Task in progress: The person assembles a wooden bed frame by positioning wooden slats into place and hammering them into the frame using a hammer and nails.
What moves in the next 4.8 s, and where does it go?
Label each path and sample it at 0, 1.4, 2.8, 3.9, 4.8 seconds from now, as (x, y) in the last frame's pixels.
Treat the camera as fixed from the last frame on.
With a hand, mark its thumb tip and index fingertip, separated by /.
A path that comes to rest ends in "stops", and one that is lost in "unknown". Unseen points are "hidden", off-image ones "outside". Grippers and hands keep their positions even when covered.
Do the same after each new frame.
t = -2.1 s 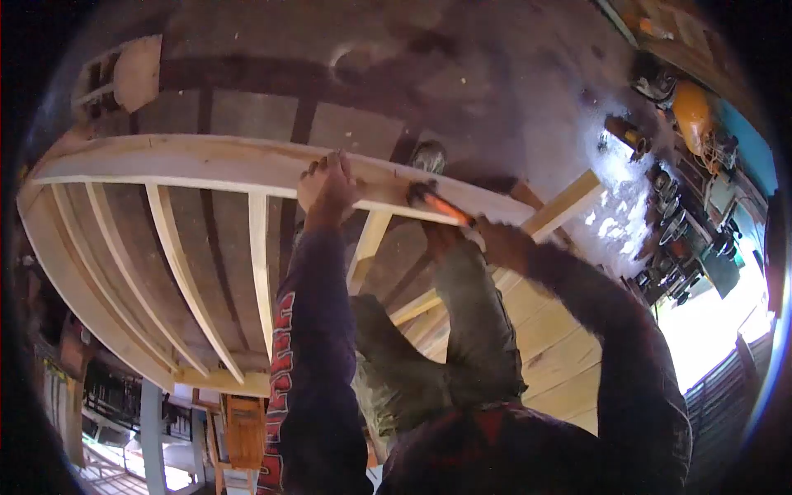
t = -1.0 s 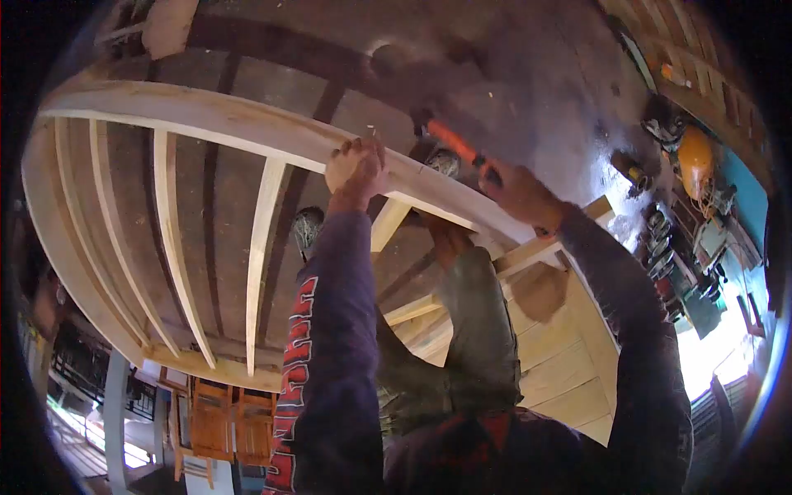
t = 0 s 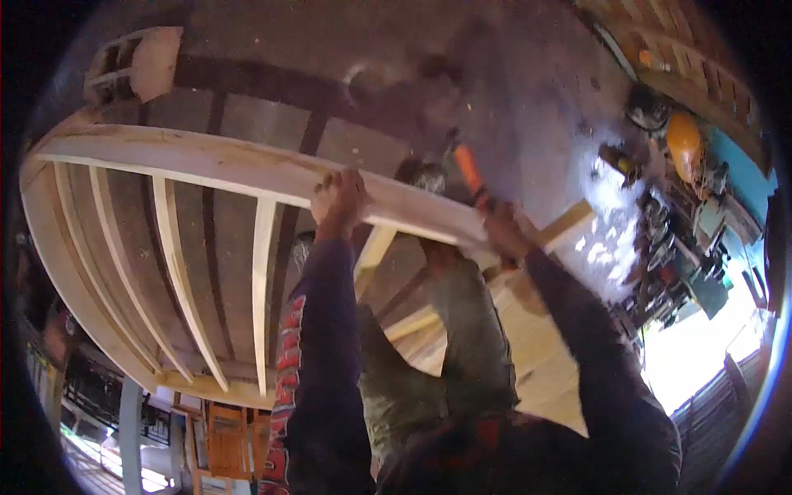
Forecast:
orange-handled claw hammer: (474, 182) (452, 213) (480, 312) (392, 340) (457, 222)
left hand: (361, 178)/(351, 180) (361, 182)/(351, 181) (357, 181)/(349, 172) (349, 185)/(330, 179) (357, 184)/(350, 190)
right hand: (494, 201)/(496, 194) (466, 234)/(470, 214) (459, 321)/(452, 329) (383, 359)/(386, 357) (475, 215)/(474, 193)

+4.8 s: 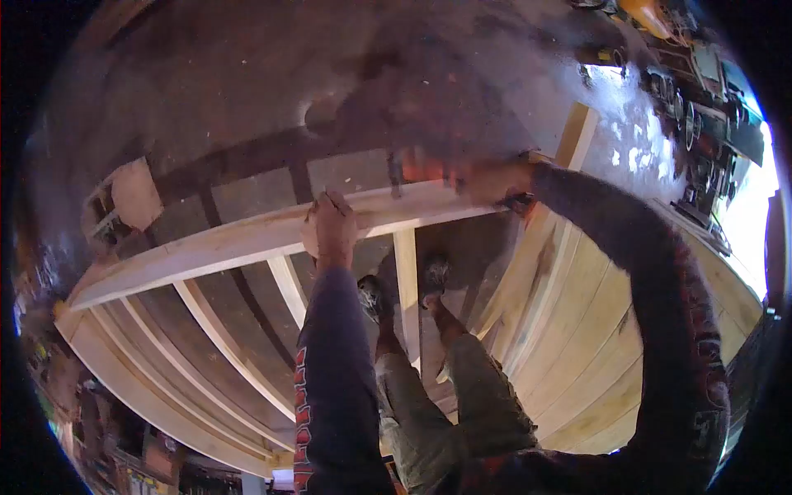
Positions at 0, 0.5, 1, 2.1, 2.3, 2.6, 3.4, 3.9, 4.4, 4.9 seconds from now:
orange-handled claw hammer: (445, 174) (445, 147) (483, 149) (503, 155) (485, 138) (470, 116) (442, 129) (434, 120) (440, 71) (454, 47)
single steel nail: hidden hidden hidden (420, 97) (419, 101) (415, 83) (388, 109) stops
left hand: (334, 194)/(334, 203) (334, 187)/(333, 198) (353, 177)/(351, 175) (399, 152)/(402, 164) (401, 157)/(403, 167) (391, 145)/(391, 151) (388, 162)/(387, 166) (393, 164)/(389, 170) (393, 167)/(389, 172) (328, 193)/(319, 178)
right hand: (458, 156)/(446, 136) (457, 144)/(443, 115) (485, 182)/(491, 170) (504, 174)/(504, 173) (491, 158)/(494, 157) (479, 136)/(483, 141) (450, 149)/(454, 144) (448, 132)/(451, 131) (459, 92)/(458, 88) (472, 62)/(476, 74)

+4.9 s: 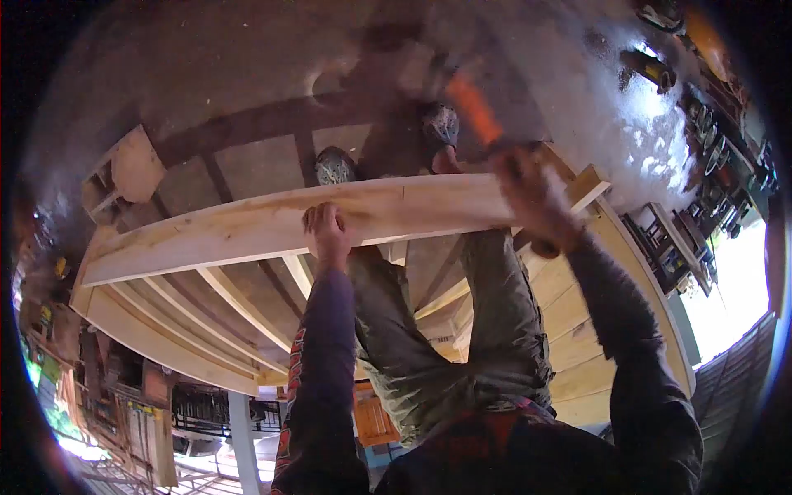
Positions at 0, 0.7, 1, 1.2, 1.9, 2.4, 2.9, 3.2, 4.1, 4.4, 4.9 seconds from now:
orange-handled claw hammer: (486, 127) (612, 78) (463, 165) (605, 76) (444, 208) (446, 209) (540, 286) (522, 369) (467, 422) (423, 456) hidden
left hand: (340, 217)/(333, 203) (349, 218)/(340, 202) (348, 221)/(339, 209) (344, 216)/(337, 208) (342, 215)/(332, 200) (339, 218)/(330, 200) (349, 222)/(338, 201) (321, 321)/(303, 303) (395, 371)/(390, 363) (314, 436)/(310, 426) (438, 387)/(441, 379)
right hand: (498, 161)/(498, 164) (537, 113)/(531, 124) (473, 194)/(483, 200) (549, 110)/(544, 129) (449, 224)/(457, 217) (452, 219)/(467, 224) (531, 305)/(529, 317) (521, 378)/(519, 383) (487, 399)/(497, 393) (393, 442)/(412, 432) (220, 418)/(214, 405)

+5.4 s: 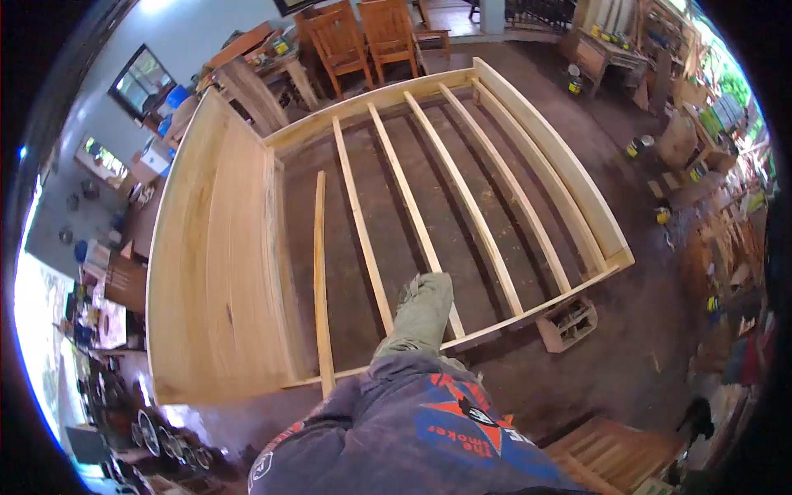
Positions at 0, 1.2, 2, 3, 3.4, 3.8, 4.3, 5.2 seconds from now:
orange-handled claw hammer: hidden hidden (496, 472) (568, 393) (576, 396) (578, 396) (578, 397) (597, 380)
left hand: (370, 377)/(361, 375) (345, 435)/(342, 431) (438, 410)/(439, 402) (563, 328)/(560, 327) (550, 331)/(547, 334) (548, 333)/(546, 336) (547, 331)/(545, 333) (561, 327)/(559, 327)
right hand: (497, 411)/(499, 417) (489, 448)/(497, 453) (490, 477)/(490, 483) (567, 397)/(563, 403) (577, 394)/(576, 398) (579, 395)/(580, 398) (579, 396)/(579, 398) (595, 383)/(593, 388)

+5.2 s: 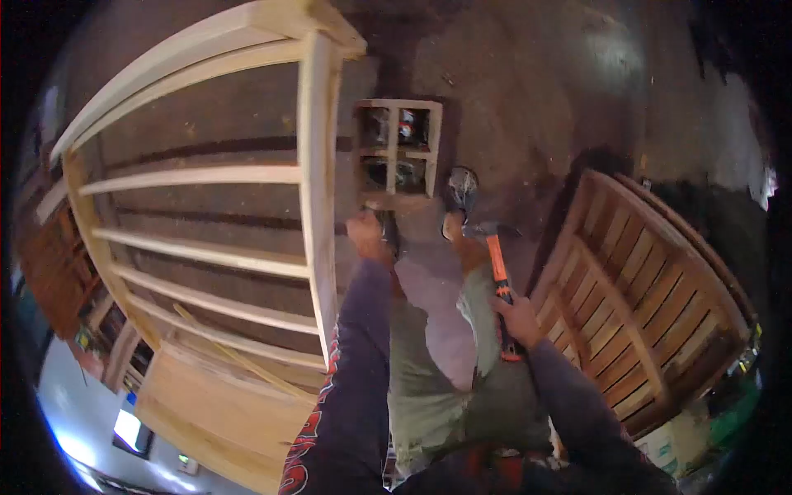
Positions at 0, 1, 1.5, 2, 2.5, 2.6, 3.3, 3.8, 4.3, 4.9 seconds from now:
orange-handled claw hammer: (500, 275) outside outside (375, 492) outside outside (452, 465) (469, 322) (476, 315) (480, 300)
handful of nails: (366, 217) outside outside outside outside outside (351, 482) (384, 291) hidden hidden
left hand: (369, 212)/(368, 210) outside outside outside/(415, 494) outside/(362, 491) outside/(358, 492) (348, 485)/(348, 473) (386, 285)/(390, 277) (386, 176)/(386, 177) (391, 185)/(390, 185)
right hand: (494, 300)/(498, 307) outside outside/(422, 493) outside/(397, 492) outside outside (434, 463)/(435, 461) (463, 363)/(468, 360) (461, 345)/(466, 342) (466, 336)/(470, 331)

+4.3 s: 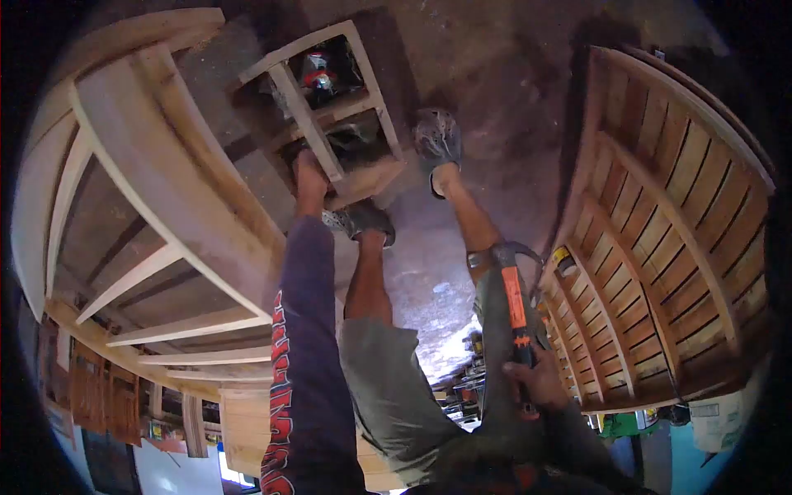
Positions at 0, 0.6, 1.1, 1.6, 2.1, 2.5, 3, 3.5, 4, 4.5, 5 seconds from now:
orange-handled claw hammer: (517, 316) (519, 305) (515, 309) (512, 315) (529, 326) (553, 476) outside (458, 494) (444, 473) (411, 475) (436, 462)
handful of nails: hidden hidden hidden hidden hidden hidden outside (491, 486) (476, 477) outside (464, 482)
left hand: (324, 150)/(325, 150) (339, 156)/(339, 155) (341, 150)/(339, 147) (315, 167)/(305, 160) (335, 314)/(341, 305) outside/(504, 493) outside (489, 488)/(494, 483) (472, 480)/(477, 474) outside (459, 481)/(459, 483)
right hand: (506, 369)/(512, 357) (511, 366)/(515, 351) (507, 364)/(515, 358) (510, 370)/(517, 365) (526, 356)/(530, 343) (548, 472)/(551, 464) outside (484, 491)/(477, 487) (466, 473)/(466, 470) (425, 473)/(426, 472) (445, 459)/(448, 459)

